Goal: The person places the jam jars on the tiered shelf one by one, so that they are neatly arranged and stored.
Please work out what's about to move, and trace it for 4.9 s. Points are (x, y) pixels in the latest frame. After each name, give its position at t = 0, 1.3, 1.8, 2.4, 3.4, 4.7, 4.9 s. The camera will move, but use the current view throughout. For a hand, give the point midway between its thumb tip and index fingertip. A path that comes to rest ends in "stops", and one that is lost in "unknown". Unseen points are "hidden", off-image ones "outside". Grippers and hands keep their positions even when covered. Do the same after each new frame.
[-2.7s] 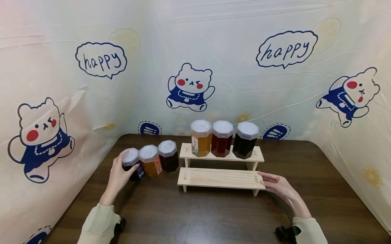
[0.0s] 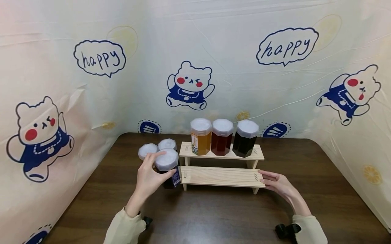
dark jam jar with purple label: (169, 169) (211, 166) (228, 167) (240, 168) (249, 168) stops
left hand: (165, 162) (210, 161) (227, 161) (240, 162) (249, 162) (225, 158) (215, 157)

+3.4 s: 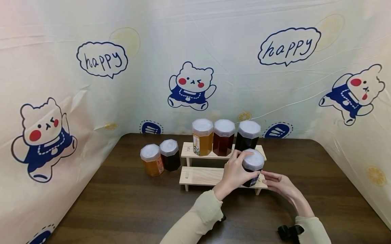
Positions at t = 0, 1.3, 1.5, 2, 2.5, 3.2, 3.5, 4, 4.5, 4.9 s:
left hand: (251, 163) (226, 159) (217, 157) (198, 153) (181, 149) (157, 147) (152, 148) (150, 151) (149, 152) (148, 153)

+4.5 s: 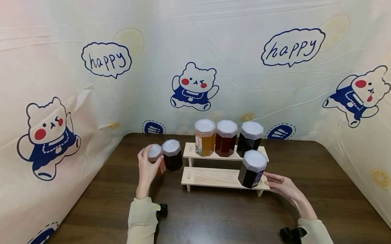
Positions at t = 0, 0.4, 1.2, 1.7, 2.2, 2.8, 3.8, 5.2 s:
orange jam jar with orange label: (155, 160) (155, 160) (153, 160) (154, 156) (166, 155) (188, 158) (219, 170) (226, 168)
left hand: (151, 152) (151, 153) (148, 151) (149, 148) (161, 147) (184, 152) (218, 166) (225, 162)

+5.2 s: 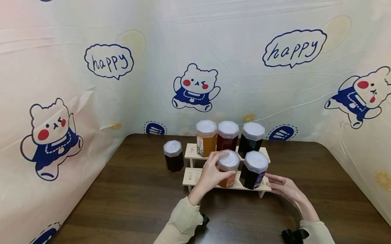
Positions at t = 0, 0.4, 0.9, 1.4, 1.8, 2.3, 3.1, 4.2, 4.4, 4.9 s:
left hand: (227, 163) (227, 163) (224, 161) (208, 153) (191, 147) (175, 146) (170, 149) (171, 151) (171, 152) (168, 149)

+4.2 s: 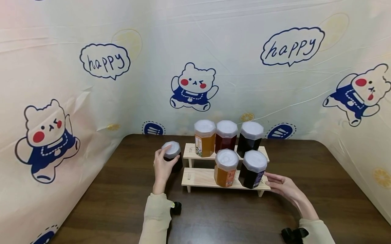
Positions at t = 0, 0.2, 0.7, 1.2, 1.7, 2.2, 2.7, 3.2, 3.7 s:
dark brown jam jar: (173, 157) (173, 157) (170, 157) (171, 155) (178, 157) (188, 161) (198, 165) (201, 167) (201, 167)
left hand: (169, 151) (169, 152) (166, 150) (166, 149) (173, 151) (183, 154) (193, 159) (197, 163) (197, 163)

